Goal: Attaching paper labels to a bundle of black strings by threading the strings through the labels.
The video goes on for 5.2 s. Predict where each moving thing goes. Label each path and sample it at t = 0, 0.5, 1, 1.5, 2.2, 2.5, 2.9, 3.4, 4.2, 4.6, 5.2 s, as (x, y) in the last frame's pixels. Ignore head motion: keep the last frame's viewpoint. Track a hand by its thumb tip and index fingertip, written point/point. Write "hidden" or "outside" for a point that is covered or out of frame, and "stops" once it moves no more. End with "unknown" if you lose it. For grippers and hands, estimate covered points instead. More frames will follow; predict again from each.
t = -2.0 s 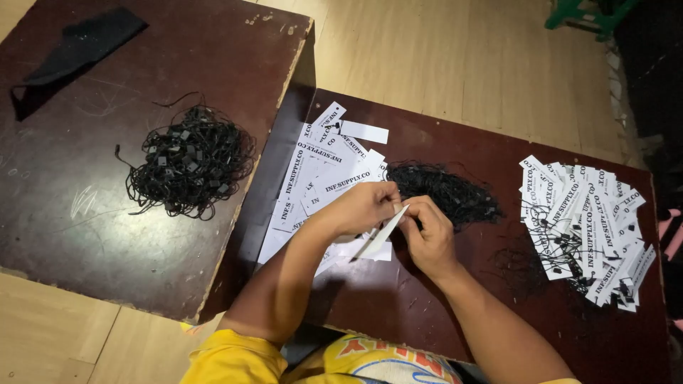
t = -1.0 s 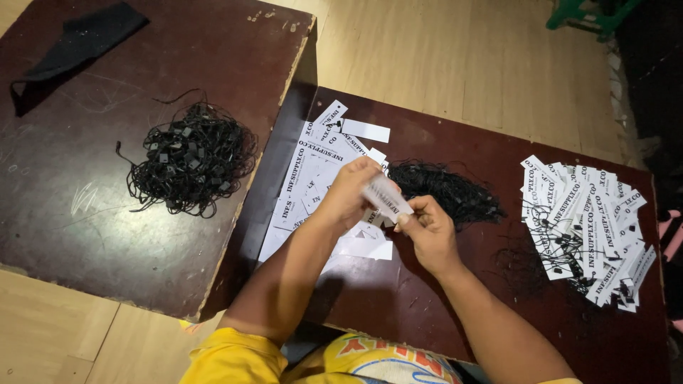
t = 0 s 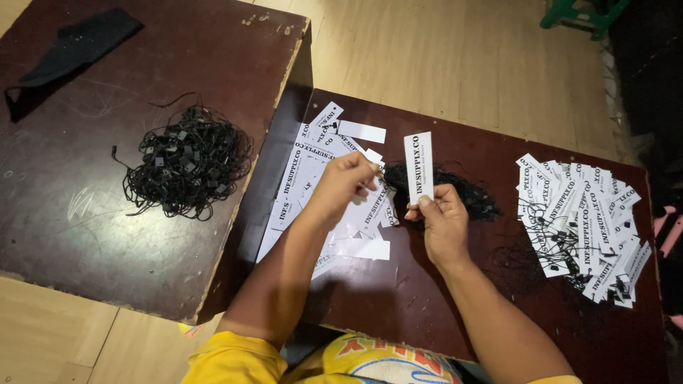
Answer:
white printed paper label: (419, 167) (451, 160) (498, 147) (497, 181) (509, 184) (509, 188) (579, 200) (605, 209) (586, 208) (586, 208) hidden
thin black string: (395, 198) (407, 207) (449, 211) (472, 228) (493, 235) (498, 238) (540, 252) hidden hidden hidden hidden
left hand: (376, 168)/(369, 179) (393, 191)/(391, 200) (431, 250)/(424, 245) (443, 249)/(445, 237) (432, 245)/(437, 232) (430, 241)/(438, 225) (427, 241)/(436, 224) (423, 238)/(432, 222) (452, 243)/(459, 241) (474, 215)/(480, 216) (467, 215)/(483, 197)
right hand: (421, 198)/(426, 194) (436, 191)/(436, 189) (476, 179)/(481, 180) (489, 212)/(492, 212) (509, 213)/(511, 216) (518, 216)/(520, 215) (589, 234)/(595, 222) (603, 233)/(616, 228) (488, 224)/(495, 222) (489, 223)/(496, 223) (486, 217)/(488, 213)

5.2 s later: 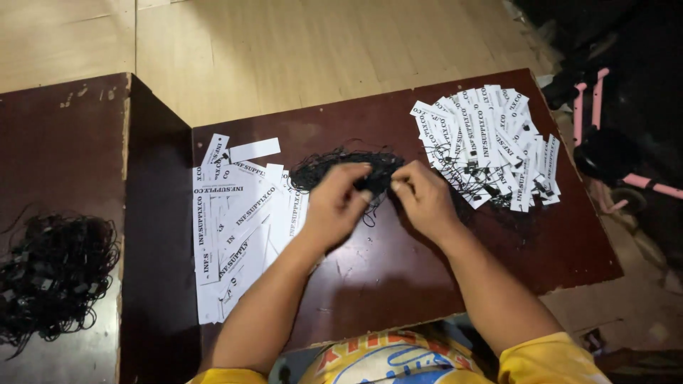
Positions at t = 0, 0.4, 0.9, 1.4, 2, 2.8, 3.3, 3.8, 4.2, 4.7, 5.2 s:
white printed paper label: hidden hidden hidden hidden (350, 219) (342, 197) (332, 182) (351, 181) (347, 195) (349, 192) (353, 192)
thin black string: (387, 185) (395, 180) (389, 175) (356, 189) (324, 176) (351, 192) (366, 201) stops
left hand: (368, 193)/(371, 172) (369, 187)/(370, 185) (356, 179)/(357, 178) (351, 181)/(358, 182) (323, 178)/(323, 168) (347, 198)/(347, 205) (328, 184)/(324, 187) (353, 199)/(351, 176) (361, 203)/(360, 203) (364, 204)/(368, 197) (366, 206)/(371, 197)
right hand: (396, 183)/(395, 178) (413, 173)/(410, 170) (426, 171)/(415, 168) (321, 287)/(323, 283) (374, 200)/(367, 193) (371, 195)/(350, 198) (369, 199)/(365, 195) (374, 196)/(376, 190) stops

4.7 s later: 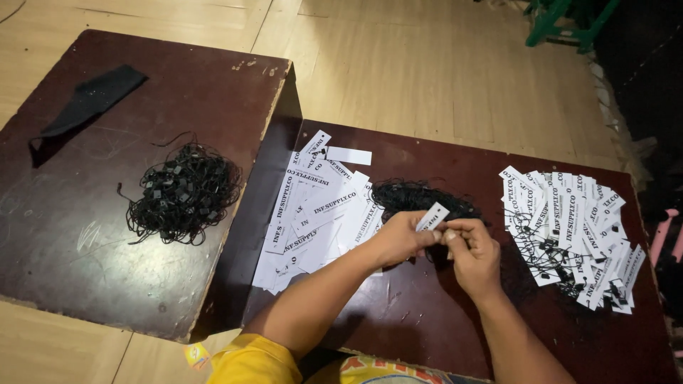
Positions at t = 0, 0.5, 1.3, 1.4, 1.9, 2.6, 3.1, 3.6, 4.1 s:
white printed paper label: (429, 221) (432, 222) (428, 217) (430, 220) (431, 218) (421, 236) (426, 237) (424, 243) (420, 253)
thin black string: (444, 235) (445, 233) (431, 236) (432, 239) (450, 227) (452, 222) (450, 222) (450, 220) (439, 223)
left hand: (440, 237)/(444, 232) (441, 239)/(447, 233) (432, 232)/(440, 214) (430, 235)/(440, 219) (426, 229)/(443, 209) (433, 216)/(445, 212) (441, 227)/(451, 218) (441, 221)/(449, 223) (436, 227)/(436, 231)
right hand: (450, 232)/(447, 225) (455, 232)/(451, 225) (429, 241)/(430, 236) (429, 240)/(431, 243) (456, 222)/(452, 228) (457, 223)/(457, 229) (454, 224)/(452, 230) (452, 223)/(451, 229) (443, 230)/(442, 236)

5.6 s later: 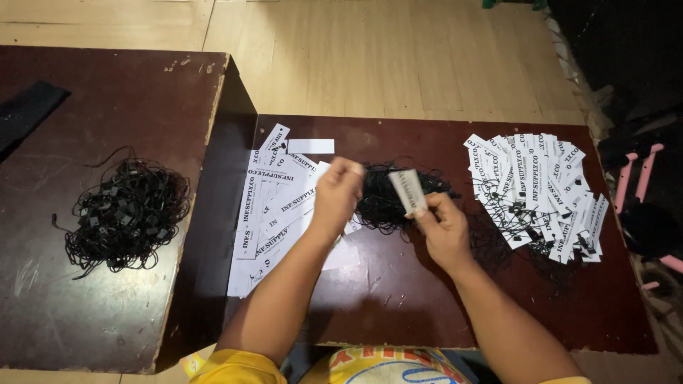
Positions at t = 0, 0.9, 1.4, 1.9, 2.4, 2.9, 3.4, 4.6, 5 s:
white printed paper label: (409, 193) (377, 184) (444, 207) (420, 193) (449, 164) (547, 161) (566, 174) (550, 173) hidden
thin black string: (384, 197) (406, 219) (422, 235) (410, 230) (424, 213) (521, 212) (530, 230) hidden hidden
left hand: (359, 172)/(358, 175) (409, 216)/(402, 224) (413, 236)/(405, 238) (418, 224)/(417, 224) (412, 222)/(413, 224) (432, 260)/(448, 247) (420, 235)/(428, 222) stops
right hand: (418, 209)/(415, 211) (434, 206)/(402, 198) (440, 197)/(434, 184) (448, 197)/(424, 178) (446, 195)/(444, 173) (550, 184)/(566, 167) (571, 190)/(581, 180) (451, 209)/(454, 207) (449, 209)/(457, 210)

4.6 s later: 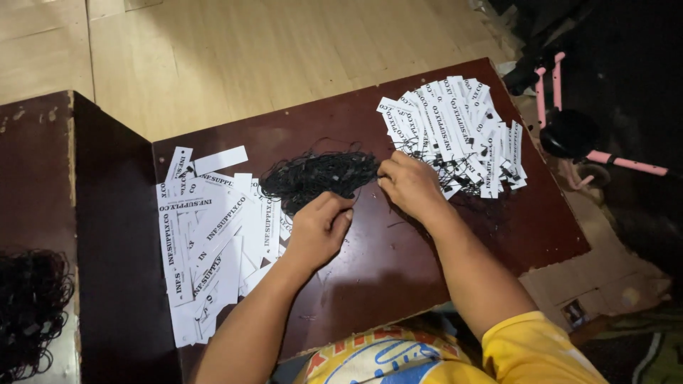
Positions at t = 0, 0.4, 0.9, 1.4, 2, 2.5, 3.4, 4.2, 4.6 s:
thin black string: hidden (379, 174) (374, 170) (366, 196) (386, 177) (384, 176) (342, 234) (344, 231) (334, 216)
left hand: (352, 211)/(357, 205) (354, 214)/(357, 208) (350, 213)/(353, 206) (364, 216)/(358, 188) (353, 197)/(350, 197) (329, 194)/(332, 191) (332, 215)/(338, 190) (334, 210)/(336, 182) (325, 199)/(327, 184)
right hand: (382, 180)/(383, 177) (381, 180)/(388, 179) (392, 169)/(384, 165) (375, 197)/(369, 186) (428, 148)/(428, 140) (427, 149)/(430, 141) (339, 218)/(337, 210) (340, 210)/(344, 216) (338, 204)/(338, 216)

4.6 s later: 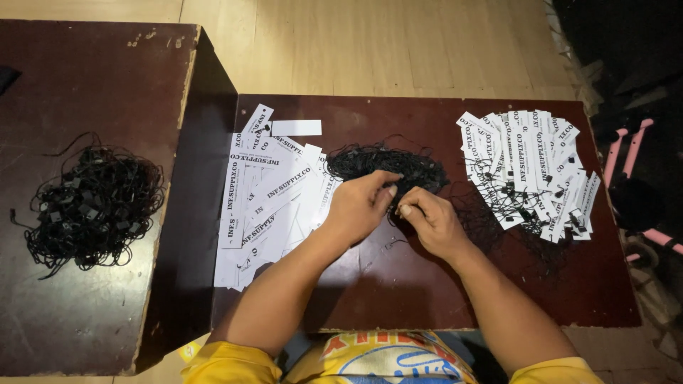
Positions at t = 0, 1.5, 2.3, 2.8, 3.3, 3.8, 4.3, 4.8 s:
white printed paper label: (283, 187) hidden hidden (285, 191) (282, 170) (275, 187) (292, 196) (297, 200)
left hand: (391, 193)/(397, 179) (299, 178)/(286, 168) (312, 199)/(292, 184) (307, 199)/(288, 181) (256, 166)/(253, 150) (279, 167)/(257, 160) (271, 162)/(287, 149) (284, 170)/(294, 158)
right hand: (404, 201)/(400, 212) (393, 209)/(393, 214) stops

